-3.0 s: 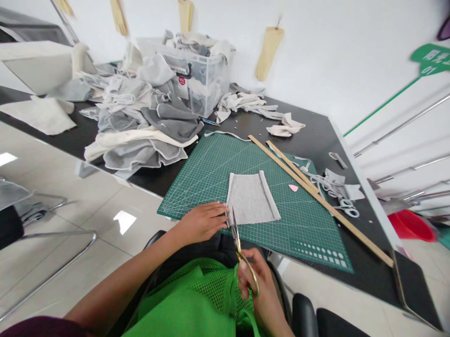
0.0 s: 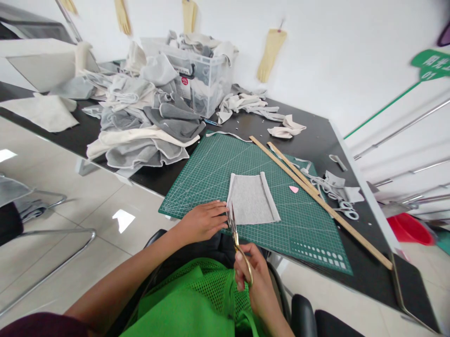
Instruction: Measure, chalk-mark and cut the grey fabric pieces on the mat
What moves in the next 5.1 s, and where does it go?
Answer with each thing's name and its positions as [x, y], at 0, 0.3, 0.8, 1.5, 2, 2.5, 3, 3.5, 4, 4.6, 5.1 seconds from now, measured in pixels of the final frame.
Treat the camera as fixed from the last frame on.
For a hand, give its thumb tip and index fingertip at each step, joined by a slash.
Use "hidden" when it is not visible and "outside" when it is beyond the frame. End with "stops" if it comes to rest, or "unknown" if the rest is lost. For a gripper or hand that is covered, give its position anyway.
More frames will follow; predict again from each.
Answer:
gold-handled tailor's scissors: [238, 245] [236, 243] [235, 243] [236, 245] [235, 245] [234, 248] [235, 251] [237, 253] [240, 252] [267, 240] [288, 238]
square grey fabric piece with curled edges: [252, 199] [252, 199] [252, 199] [252, 199] [252, 199] [252, 199] [252, 199] [253, 202] [248, 202] [247, 203] [264, 209]
left hand: [226, 227]/[230, 221] [226, 226]/[231, 220] [226, 227]/[230, 220] [226, 227]/[230, 221] [226, 228]/[230, 220] [227, 227]/[229, 221] [226, 227]/[231, 221] [232, 219]/[242, 201] [222, 222]/[229, 212] [223, 223]/[226, 215] [238, 222]/[242, 213]
right hand: [238, 253]/[239, 255] [235, 250]/[237, 253] [233, 248]/[234, 251] [235, 250]/[235, 252] [234, 252]/[233, 252] [233, 255]/[232, 256] [235, 260]/[234, 259] [238, 262]/[235, 262] [243, 262]/[239, 261] [282, 246]/[272, 250] [299, 242]/[289, 244]

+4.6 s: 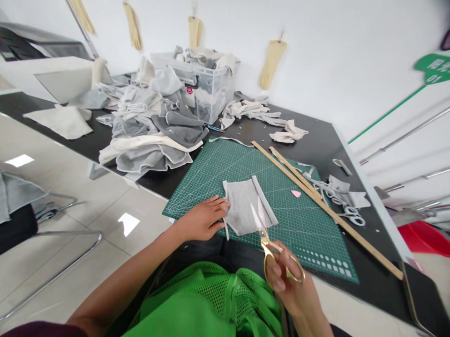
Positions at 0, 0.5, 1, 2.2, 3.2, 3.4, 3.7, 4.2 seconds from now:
gold-handled tailor's scissors: [266, 243] [288, 242] [263, 268] [256, 266] [242, 251] stops
square grey fabric piece with curled edges: [247, 206] [265, 212] [265, 215] [262, 216] stops
left hand: [224, 225]/[227, 218] [238, 225]/[242, 217] [235, 227]/[240, 222] [228, 231]/[240, 226] [228, 234]/[236, 226] [227, 233]/[236, 226] [230, 235]/[237, 227] [229, 239]/[237, 229]
right hand: [281, 249]/[272, 253] [299, 246]/[290, 248] [275, 280]/[261, 271] [259, 279]/[256, 276] [241, 260]/[239, 255] [238, 256]/[234, 249] [238, 256]/[234, 250] [237, 257]/[235, 253]

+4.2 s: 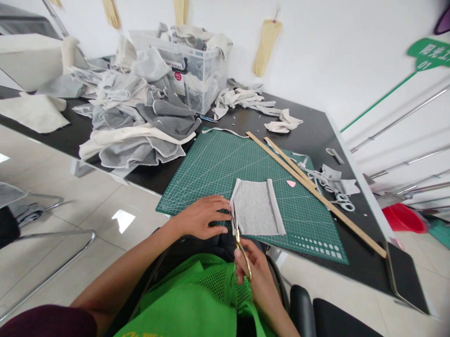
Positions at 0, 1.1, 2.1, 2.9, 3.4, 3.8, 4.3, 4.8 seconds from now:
gold-handled tailor's scissors: [238, 242] [237, 243] [238, 249] [241, 255] [240, 255] [236, 250] stops
left hand: [226, 232]/[234, 222] [227, 236]/[232, 224] [226, 239]/[232, 223] [228, 221]/[230, 213] [228, 211]/[227, 210] [224, 204]/[230, 206] [219, 212]/[227, 207] [220, 213]/[226, 208]
right hand: [235, 249]/[233, 245] [234, 250]/[231, 244] [235, 259]/[230, 243] [240, 273]/[234, 257] [240, 274]/[233, 257] [235, 263]/[229, 250] [234, 267]/[230, 255] [236, 271]/[231, 253]

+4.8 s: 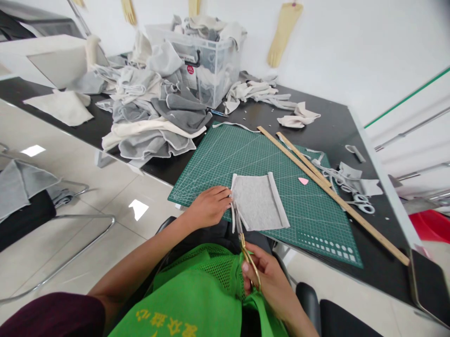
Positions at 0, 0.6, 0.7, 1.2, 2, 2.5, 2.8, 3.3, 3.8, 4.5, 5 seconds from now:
gold-handled tailor's scissors: [243, 243] [269, 245] [274, 234] [287, 238] [264, 250] [246, 242] [238, 233] [239, 234] [244, 239] [239, 242] [239, 243]
left hand: [228, 206]/[234, 201] [232, 202]/[231, 202] [235, 204]/[231, 202] [246, 209]/[253, 204] [228, 211]/[239, 207] [226, 211]/[237, 211] [226, 212]/[236, 211] [225, 211]/[236, 212] [224, 218]/[238, 218] [226, 222]/[237, 213] [226, 222]/[237, 213]
right hand: [242, 261]/[238, 245] [288, 256]/[268, 245] [286, 238]/[273, 235] [299, 244]/[290, 245] [274, 264]/[265, 261] [249, 255]/[247, 256] [237, 241]/[238, 243] [237, 242]/[238, 244] [243, 249]/[244, 250] [236, 250]/[238, 252] [236, 253]/[238, 253]

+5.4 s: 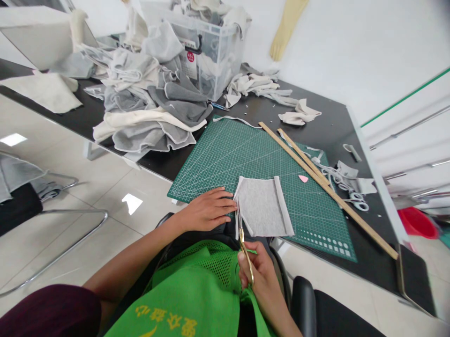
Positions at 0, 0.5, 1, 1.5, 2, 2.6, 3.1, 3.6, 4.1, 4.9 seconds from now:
left hand: [229, 220]/[240, 211] [230, 220]/[240, 211] [229, 221]/[240, 211] [228, 221]/[240, 211] [228, 221]/[239, 211] [228, 222]/[239, 211] [229, 222]/[239, 211] [230, 223]/[239, 212] [243, 208]/[249, 187] [235, 199]/[235, 198]
right hand: [241, 250]/[241, 250] [240, 252]/[240, 251] [243, 250]/[242, 250] [241, 244]/[241, 245] [242, 241]/[240, 242] [243, 241]/[241, 242] [240, 243]/[239, 243] [240, 246]/[240, 246] [242, 248]/[240, 248] [248, 249]/[247, 249]

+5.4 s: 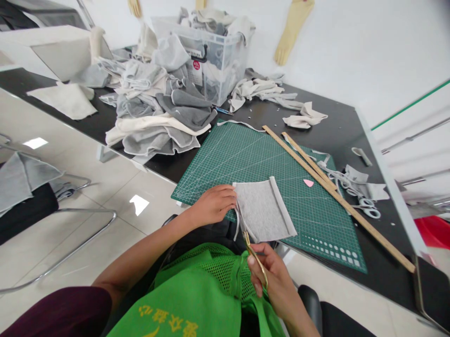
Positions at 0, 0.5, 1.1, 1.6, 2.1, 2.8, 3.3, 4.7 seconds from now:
gold-handled tailor's scissors: [248, 243] [247, 244] [245, 240] [244, 241] [242, 232] [241, 232] [239, 228] [238, 229]
square grey fabric piece with curled edges: [263, 210] [261, 209] [261, 208] [259, 206] [257, 205] stops
left hand: [234, 207]/[237, 207] [231, 216]/[236, 206] [230, 214]/[237, 203] [233, 199]/[233, 201] [230, 200]/[233, 195] [232, 201]/[235, 198] [229, 200]/[233, 197] [229, 201]/[231, 200]
right hand: [250, 254]/[250, 253] [249, 253]/[249, 254] [245, 250]/[246, 250] [245, 251]/[246, 250] [243, 240]/[244, 241] [242, 240]/[243, 241] [238, 236]/[241, 236] [238, 238]/[239, 238]

